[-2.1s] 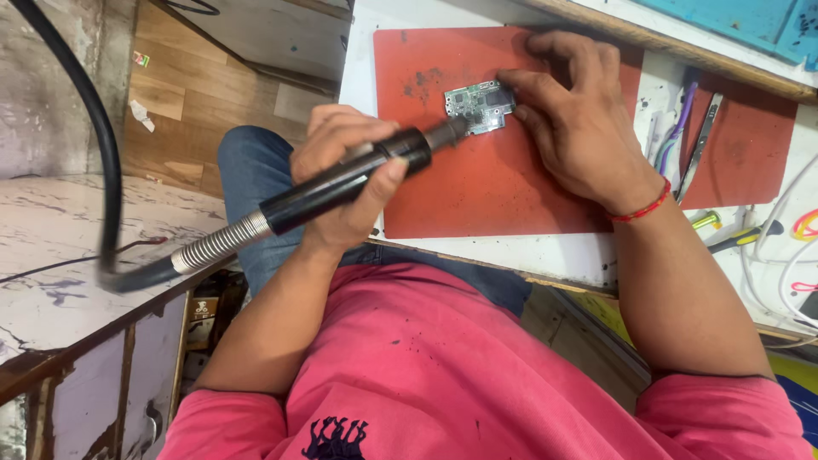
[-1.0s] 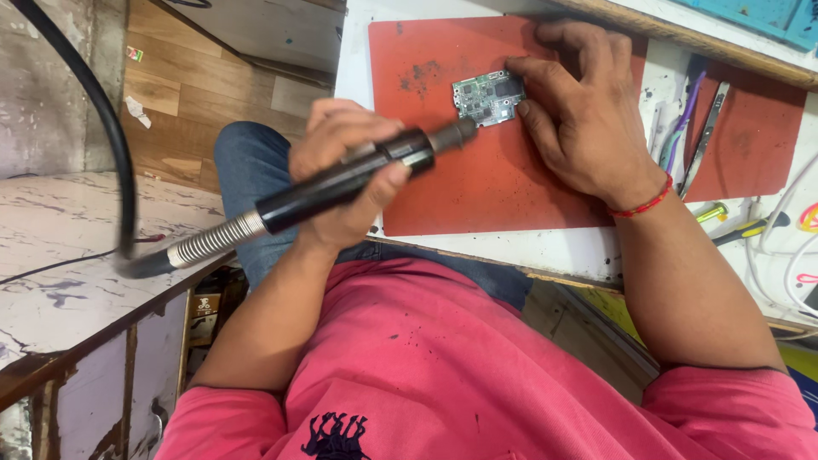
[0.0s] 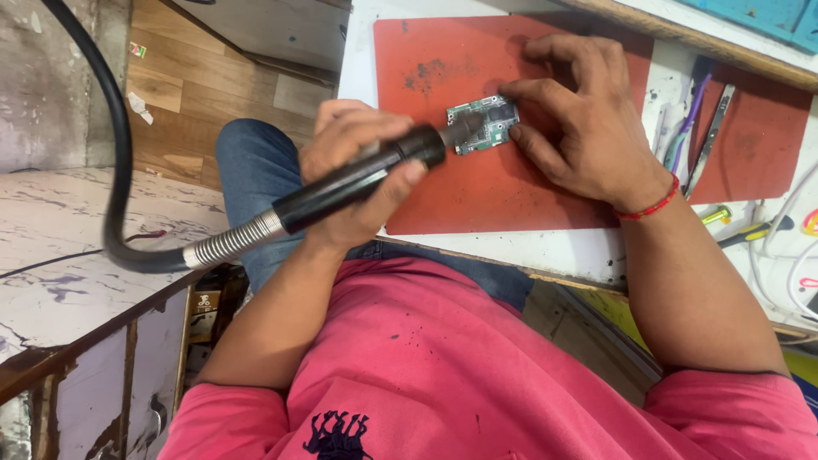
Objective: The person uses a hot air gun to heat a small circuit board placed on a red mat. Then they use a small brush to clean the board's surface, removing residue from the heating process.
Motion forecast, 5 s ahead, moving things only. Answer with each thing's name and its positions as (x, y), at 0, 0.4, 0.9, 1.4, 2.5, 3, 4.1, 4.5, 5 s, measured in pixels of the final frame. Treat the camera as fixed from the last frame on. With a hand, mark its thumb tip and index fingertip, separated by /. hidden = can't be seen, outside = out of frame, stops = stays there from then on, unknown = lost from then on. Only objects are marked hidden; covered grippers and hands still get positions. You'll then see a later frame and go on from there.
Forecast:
black hot air gun: (358, 179) (364, 182) (360, 173) (375, 179) (370, 178) (364, 172) (361, 180) (378, 184) (359, 174)
small green circuit board: (483, 124) (478, 116) (481, 124) (478, 114) (483, 108) (489, 83) (484, 98) (492, 101) (495, 102)
left hand: (421, 166)/(398, 125) (433, 184)/(414, 134) (424, 164)/(401, 120) (442, 182)/(423, 132) (440, 182)/(425, 135) (432, 173)/(410, 131) (430, 170)/(407, 127) (440, 184)/(431, 139) (426, 161)/(406, 123)
right hand: (519, 127)/(513, 93) (518, 125)/(512, 90) (513, 125)/(513, 89) (514, 124)/(513, 90) (520, 118)/(520, 75) (526, 104)/(530, 61) (521, 107)/(522, 64) (530, 105)/(532, 63) (533, 113)/(534, 74)

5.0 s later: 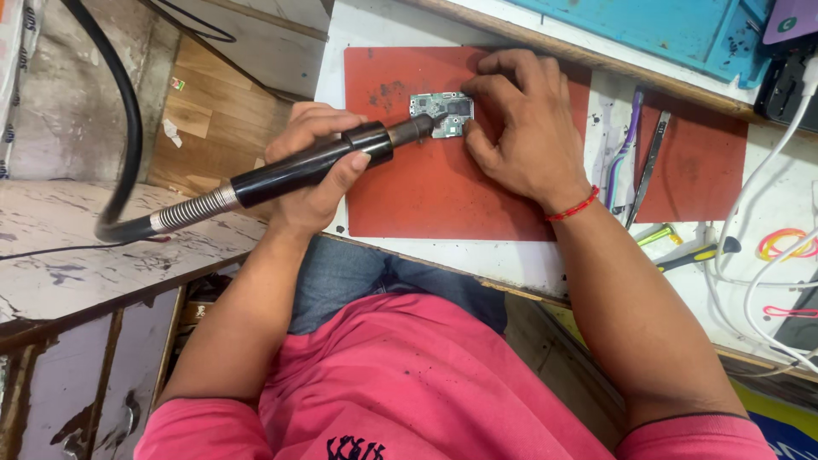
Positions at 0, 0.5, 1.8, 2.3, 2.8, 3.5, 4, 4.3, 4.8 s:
black hot air gun: (312, 165) (313, 167) (303, 166) (315, 176) (317, 168) (302, 181) (307, 184) (315, 172) (314, 162)
small green circuit board: (441, 115) (439, 114) (445, 114) (443, 116) (437, 129) (440, 124) (436, 123) (434, 130) (436, 131)
left hand: (368, 156)/(356, 126) (362, 163)/(355, 131) (359, 163)/(342, 124) (367, 175)/(350, 133) (371, 165)/(351, 123) (356, 173)/(350, 143) (368, 188)/(354, 146) (369, 171)/(352, 130) (371, 158)/(351, 120)
right hand: (474, 125)/(472, 91) (471, 129)/(470, 100) (469, 138)/(468, 93) (471, 139)/(473, 92) (473, 143)/(465, 108) (474, 134)/(473, 104) (470, 133)/(467, 103) stops

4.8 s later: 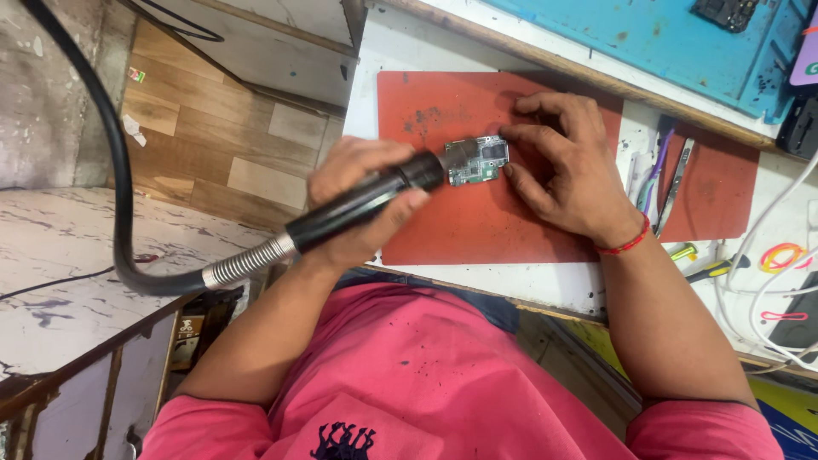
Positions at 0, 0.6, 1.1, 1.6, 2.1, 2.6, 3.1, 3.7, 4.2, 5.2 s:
black hot air gun: (366, 202) (373, 223) (364, 223) (369, 218) (358, 211) (354, 208) (348, 211) (368, 226) (375, 222) (367, 221)
left hand: (427, 197)/(404, 157) (436, 228)/(419, 180) (423, 229)/(411, 184) (429, 222)/(413, 179) (416, 207)/(394, 172) (412, 200)/(389, 160) (408, 203)/(387, 165) (429, 232)/(412, 187) (433, 222)/(414, 177) (429, 223)/(416, 183)

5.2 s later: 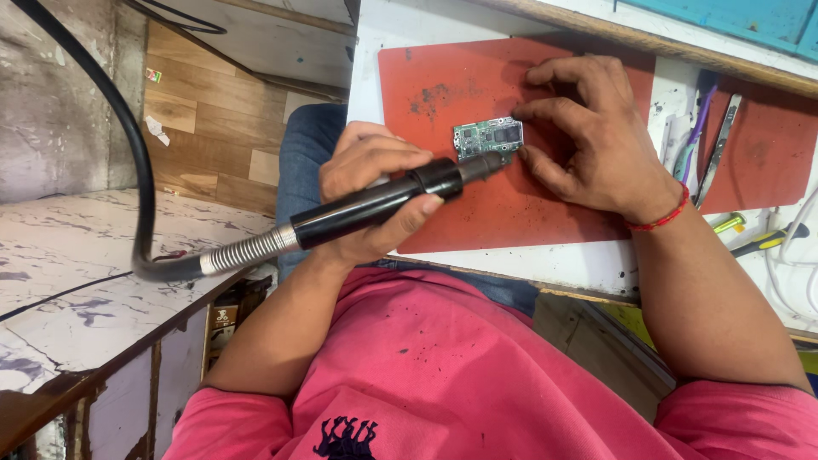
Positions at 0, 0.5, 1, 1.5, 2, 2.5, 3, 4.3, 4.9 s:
black hot air gun: (376, 203) (371, 203) (367, 189) (359, 184) (369, 193) (357, 187) (373, 198) (377, 209) (354, 191)
small green circuit board: (488, 138) (495, 125) (501, 121) (499, 122) (498, 122) (500, 125) (492, 134) (491, 137) (499, 124)
left hand: (440, 200)/(424, 159) (433, 196)/(411, 152) (425, 176)/(402, 139) (418, 168)/(393, 133) (431, 187)/(409, 145) (414, 174)/(397, 140) (439, 196)/(420, 156) (442, 209)/(426, 168) (411, 171)/(390, 139)
right hand: (529, 147)/(522, 113) (534, 134)/(537, 103) (534, 140)/(525, 96) (533, 136)/(528, 98) (533, 136)/(531, 99) (533, 138)/(530, 102) (528, 146)/(522, 110) (529, 146)/(521, 110) (535, 137)/(531, 99)

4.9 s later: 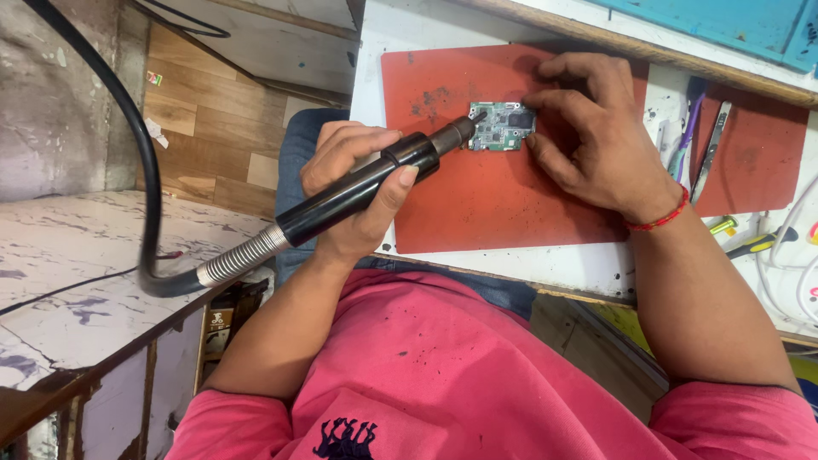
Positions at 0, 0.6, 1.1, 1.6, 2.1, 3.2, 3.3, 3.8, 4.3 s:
black hot air gun: (358, 189) (352, 184) (403, 223) outside hidden hidden hidden hidden hidden
small green circuit board: (501, 125) (501, 125) (479, 124) (479, 124) (462, 135) (520, 127) (513, 125) (517, 123) (522, 125)
purple toothbrush: (685, 138) (685, 138) (685, 138) (685, 138) (685, 138) (711, 148) (664, 152) (609, 162) (695, 205)
white tissue: (665, 141) (665, 141) (665, 141) (665, 141) (665, 141) (665, 141) (658, 201) (589, 208) (700, 179)
left hand: (415, 170)/(394, 139) (407, 162)/(384, 132) (453, 231)/(420, 165) outside outside (500, 160)/(496, 111) stops
right hand: (537, 139)/(533, 102) (538, 136)/(536, 100) (447, 215)/(430, 156) (490, 165)/(532, 102) (466, 182)/(471, 116) (680, 198)/(695, 191) (649, 208)/(656, 197) (604, 201)/(630, 189) (697, 207)/(701, 173)

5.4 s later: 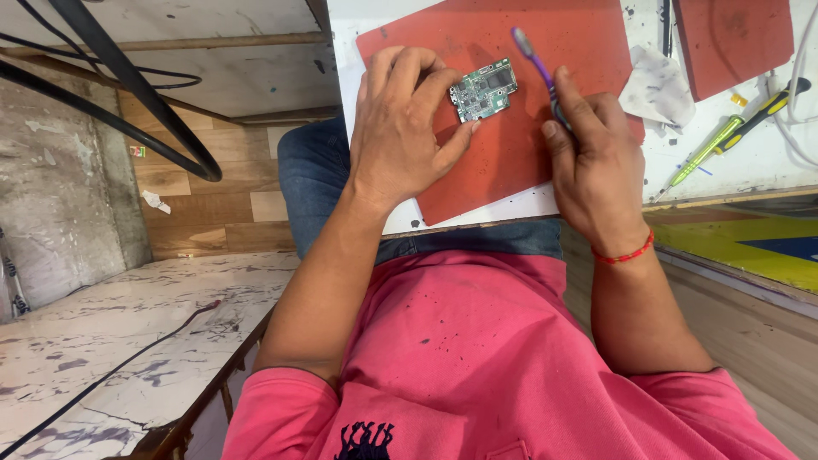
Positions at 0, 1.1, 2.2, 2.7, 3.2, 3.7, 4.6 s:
small green circuit board: (483, 91) (487, 88) (487, 83) (485, 85) (479, 100) (471, 108) (471, 96)
purple toothbrush: (547, 83) (516, 138) (516, 120) (530, 107) (517, 100) (493, 145) (494, 137)
left hand: (470, 125)/(455, 81) (468, 122)/(447, 82) (468, 124)/(444, 72) (473, 128)/(450, 85) (469, 133)/(444, 91) (464, 134)/(440, 97) (460, 136)/(438, 88)
right hand: (552, 128)/(554, 82) (538, 139)/(503, 95) (537, 137)/(501, 92) (546, 150)/(512, 106) (542, 149)/(509, 96) (517, 146)/(481, 105) (526, 153)/(488, 110)

